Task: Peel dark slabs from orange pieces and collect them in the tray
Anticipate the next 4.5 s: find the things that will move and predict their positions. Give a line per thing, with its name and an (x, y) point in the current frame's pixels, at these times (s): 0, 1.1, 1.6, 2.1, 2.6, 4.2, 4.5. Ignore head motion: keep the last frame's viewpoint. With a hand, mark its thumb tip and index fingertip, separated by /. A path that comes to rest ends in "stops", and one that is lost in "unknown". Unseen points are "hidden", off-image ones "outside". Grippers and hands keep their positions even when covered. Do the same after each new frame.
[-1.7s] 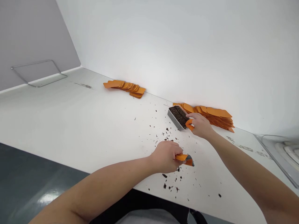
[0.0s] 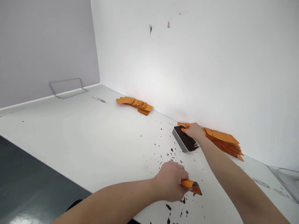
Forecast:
orange paper pouch: (192, 186) (192, 188) (193, 188) (194, 188) (194, 188) (192, 184) (190, 178)
thin dark slab: hidden hidden hidden hidden hidden (194, 129) (206, 143)
left hand: (188, 189)/(181, 187) (189, 192)/(181, 189) (190, 191)/(181, 188) (189, 191)/(182, 190) (189, 190)/(183, 189) (188, 186)/(181, 186) (186, 180)/(181, 182)
right hand: (183, 129)/(186, 128) (186, 134)/(191, 136) (187, 136)/(192, 139) (188, 135)/(190, 135) (189, 134)/(189, 133) (202, 132)/(200, 131) (212, 147)/(214, 146)

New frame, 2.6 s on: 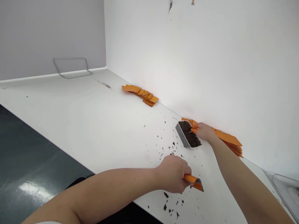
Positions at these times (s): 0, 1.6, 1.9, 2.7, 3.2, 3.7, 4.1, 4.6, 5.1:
orange paper pouch: (193, 181) (192, 177) (191, 172) (189, 173) (189, 174) (190, 174) (189, 173) stops
thin dark slab: hidden (199, 126) (212, 140) (206, 173) (204, 174) (203, 174) (203, 176) (203, 177) (200, 177)
left hand: (189, 183)/(183, 181) (188, 179)/(181, 178) (186, 174)/(182, 174) (189, 175)/(181, 176) (190, 180)/(184, 179) (190, 178)/(182, 177) (189, 177)/(182, 179) (188, 176)/(183, 179) (188, 175)/(186, 179)
right hand: (192, 130)/(192, 130) (207, 129)/(204, 129) (218, 145)/(220, 144) (218, 181)/(221, 179) (214, 180)/(217, 178) (212, 180)/(216, 178) (210, 180)/(214, 181) (209, 181)/(212, 181) (207, 180)/(208, 181)

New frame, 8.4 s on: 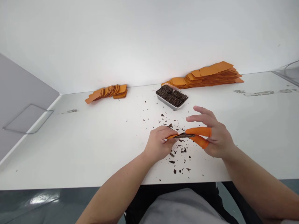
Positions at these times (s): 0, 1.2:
right hand: (192, 133)/(186, 133) (183, 133)/(175, 131)

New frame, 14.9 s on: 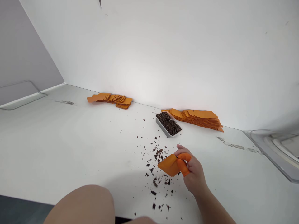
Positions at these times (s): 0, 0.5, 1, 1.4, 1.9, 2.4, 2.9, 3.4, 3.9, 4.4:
orange paper pouch: (170, 166) (170, 165) (175, 158) (173, 155) (169, 152) (173, 160) (172, 159) (187, 114) (177, 113) (177, 113)
right hand: (179, 158)/(175, 159) (179, 158)/(175, 158) (184, 154)/(180, 153) (181, 152)/(177, 150) (174, 153)/(171, 149) (175, 157)/(173, 159) (174, 160)/(169, 156) (190, 110)/(190, 112) (179, 110)/(181, 110) (179, 113)/(184, 113)

